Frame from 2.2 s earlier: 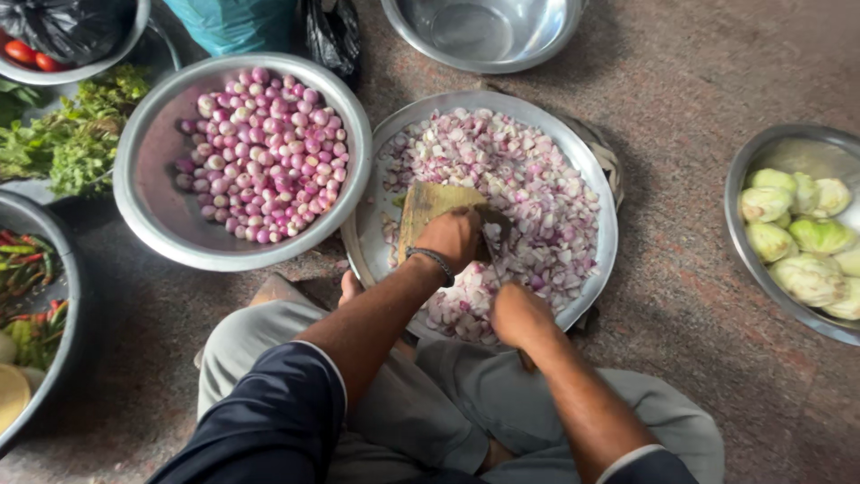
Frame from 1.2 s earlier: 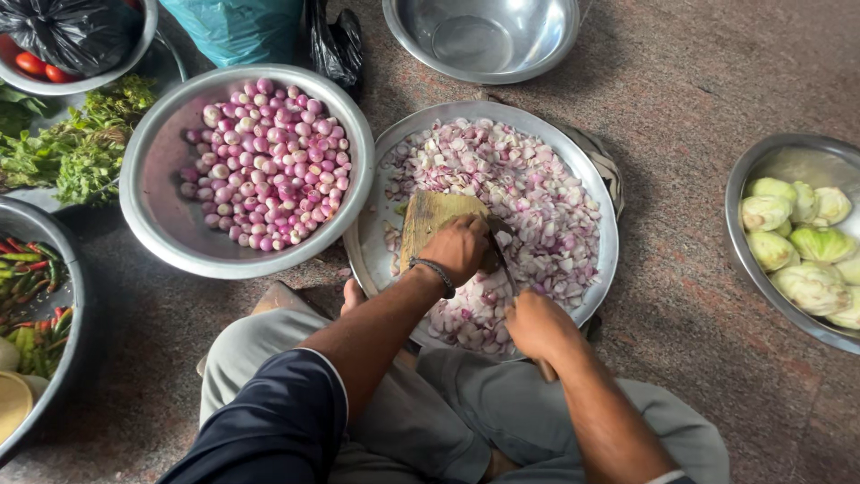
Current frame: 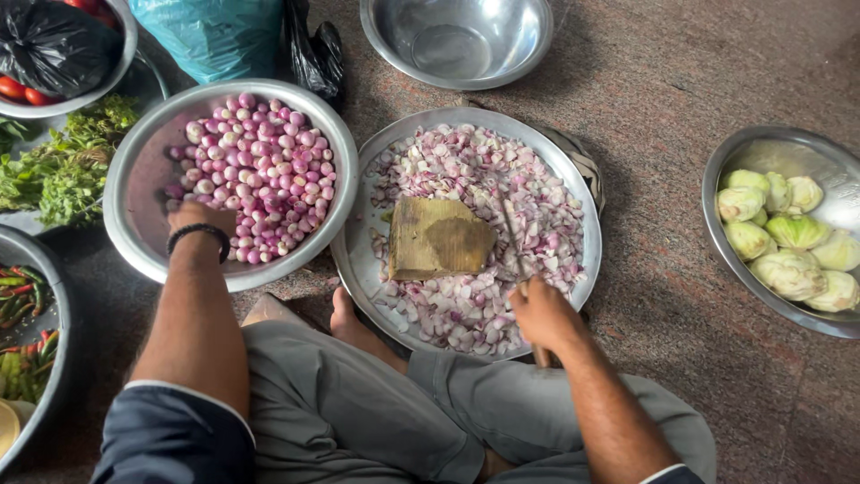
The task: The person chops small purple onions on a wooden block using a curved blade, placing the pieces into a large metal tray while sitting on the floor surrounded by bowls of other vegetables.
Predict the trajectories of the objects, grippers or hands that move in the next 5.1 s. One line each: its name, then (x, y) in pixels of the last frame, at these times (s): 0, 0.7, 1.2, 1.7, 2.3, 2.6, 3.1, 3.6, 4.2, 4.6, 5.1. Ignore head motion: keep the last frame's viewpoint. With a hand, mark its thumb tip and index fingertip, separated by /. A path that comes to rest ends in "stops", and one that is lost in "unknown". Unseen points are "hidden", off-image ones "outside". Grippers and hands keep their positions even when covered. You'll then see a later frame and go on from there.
knife with wooden handle: (521, 272) (502, 268) (520, 272) (538, 278) (532, 263) (556, 256) (518, 278) (522, 266) (491, 296) (477, 290) (482, 297)
handful of small purple onions: hidden hidden hidden hidden (264, 240) (254, 200) (447, 240) (453, 237) hidden hidden hidden
left hand: (230, 212)/(198, 206) (255, 257)/(232, 233) (283, 253)/(266, 244) (296, 245)/(285, 243) (269, 227)/(272, 230) (252, 188)/(261, 179) (455, 239)/(452, 232) (439, 216)/(440, 214) (448, 234)/(447, 228) (441, 233)/(436, 231) (443, 235)/(440, 233)
right hand: (513, 285)/(529, 286) (504, 268)/(490, 293) (521, 285)/(519, 307) (528, 298)/(537, 303) (529, 278)/(540, 266) (546, 275)/(559, 269) (511, 293)/(528, 283) (523, 287)/(540, 276) (492, 308)/(504, 296) (484, 316)/(491, 298) (484, 317)/(494, 308)

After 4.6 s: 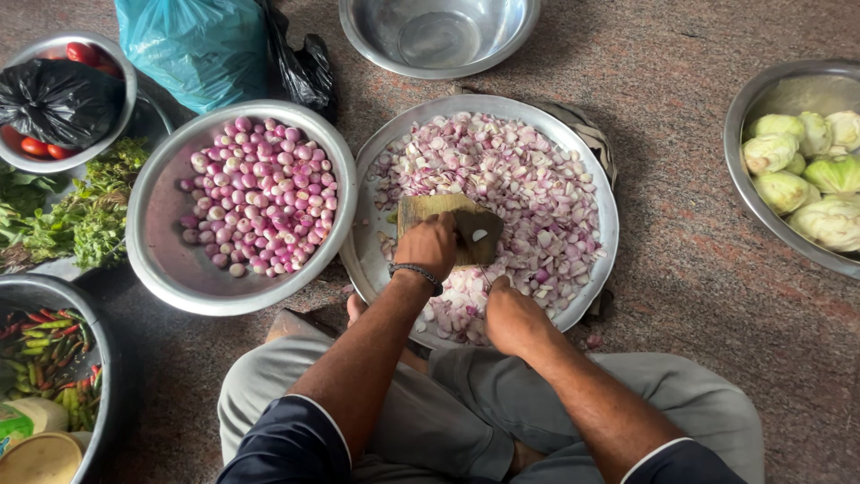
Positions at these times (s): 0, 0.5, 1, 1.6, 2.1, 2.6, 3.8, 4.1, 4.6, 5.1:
knife with wooden handle: (490, 285) (495, 292) (490, 295) (506, 293) (498, 286) (486, 302) (500, 297) (502, 295) (510, 294) (494, 287)
left hand: (445, 230)/(441, 229) (447, 232)/(444, 231) (449, 231)/(446, 229) (448, 231)/(449, 229) (447, 232)/(448, 231) (424, 208)/(424, 195) (448, 236)/(451, 234) (451, 237)/(452, 234) stops
right hand: (500, 311)/(507, 292) (499, 314)/(511, 302) (487, 313)/(502, 301) (506, 314)/(520, 289) (500, 309)/(514, 300) (490, 320)/(505, 305) (503, 321)/(516, 309) (502, 318)/(515, 311) (512, 314)/(526, 300) (502, 312)/(514, 294)

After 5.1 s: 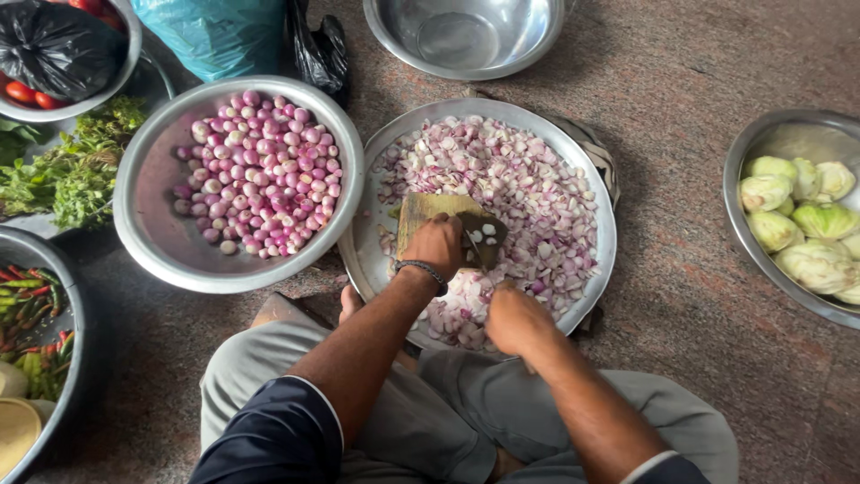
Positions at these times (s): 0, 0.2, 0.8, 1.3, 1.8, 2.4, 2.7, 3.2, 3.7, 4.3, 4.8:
left hand: (457, 241)/(457, 231) (458, 238)/(457, 231) (454, 235)/(454, 228) (438, 217)/(438, 210) (462, 240)/(458, 232) (459, 240)/(457, 238) (456, 239)/(456, 234) stops
right hand: (500, 315)/(511, 298) (504, 323)/(512, 305) (486, 320)/(497, 309) (502, 319)/(510, 314) (503, 315)/(518, 304) (501, 323)/(514, 307) (499, 323)/(513, 310) (486, 311)/(498, 313) (506, 309)/(515, 295) (491, 307)/(504, 304) (500, 309)/(513, 302)

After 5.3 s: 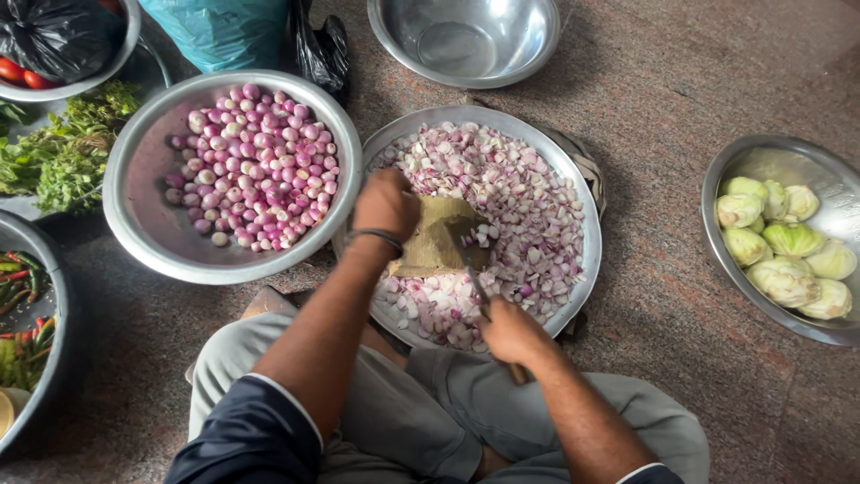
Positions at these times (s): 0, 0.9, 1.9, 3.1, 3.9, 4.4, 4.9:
knife with wooden handle: (482, 297) (575, 287) (516, 276) (497, 291) (498, 310) (512, 297) (499, 294)
left hand: (407, 192)/(404, 191) (289, 207)/(256, 184) (415, 210)/(417, 201) (469, 238)/(469, 237) (468, 243)/(465, 242) (478, 242)/(473, 235) (472, 243)/(466, 238)
right hand: (481, 316)/(495, 310) (563, 300)/(561, 312) (507, 291)/(509, 294) (501, 310)/(508, 300) (504, 340)/(511, 334) (512, 317)/(520, 311) (507, 320)/(517, 301)

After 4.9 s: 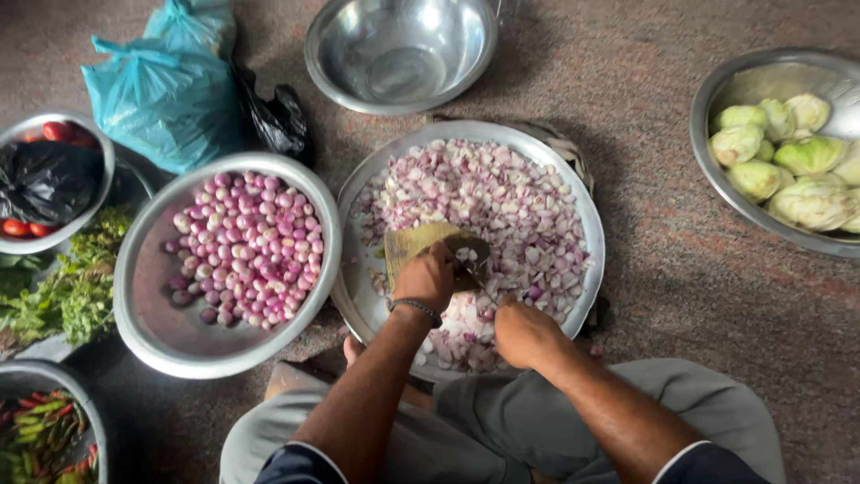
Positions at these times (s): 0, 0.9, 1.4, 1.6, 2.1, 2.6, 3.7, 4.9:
right hand: (510, 331)/(517, 307) (507, 324)/(510, 308) (495, 333)/(508, 323) (497, 326)/(511, 319) (507, 324)/(521, 310) (490, 326)/(504, 317) (502, 323)/(517, 312) (491, 328)/(505, 317)

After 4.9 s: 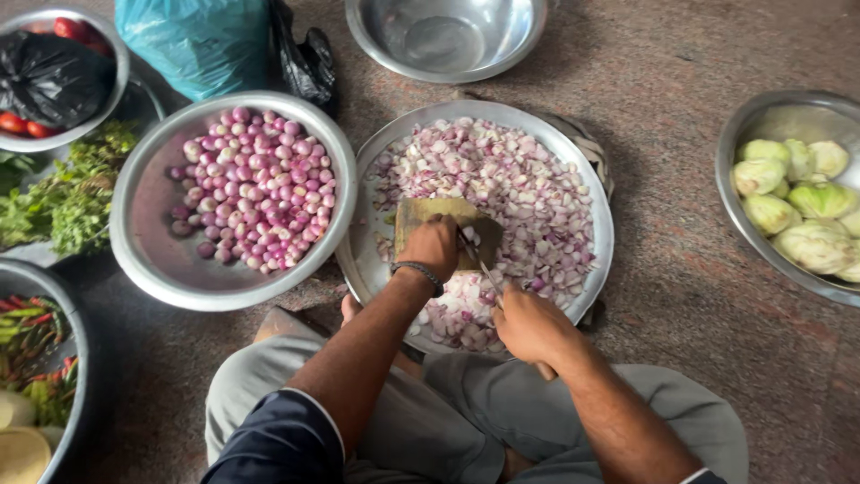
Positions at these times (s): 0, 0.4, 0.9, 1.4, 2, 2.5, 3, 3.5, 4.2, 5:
knife with wooden handle: (499, 292) (493, 295) (510, 295) (503, 289) (503, 289) (506, 273) (534, 262) (503, 289) (496, 295) (498, 299)
left hand: (453, 241)/(448, 233) (450, 232)/(451, 228) (459, 233)/(458, 226) (458, 236)/(458, 227) (465, 249)/(455, 230) (463, 238)/(460, 231) (462, 239)/(459, 229) (469, 235)/(461, 231) (463, 232)/(464, 230) (455, 238)/(457, 236)
right hand: (497, 308)/(510, 300) (488, 315)/(503, 312) (505, 307)/(520, 304) (500, 304)/(514, 296) (492, 299)/(509, 299) (494, 291)/(505, 298) (526, 280)/(542, 280) (502, 304)/(517, 299) (493, 320)/(508, 317) (492, 313)/(508, 309)

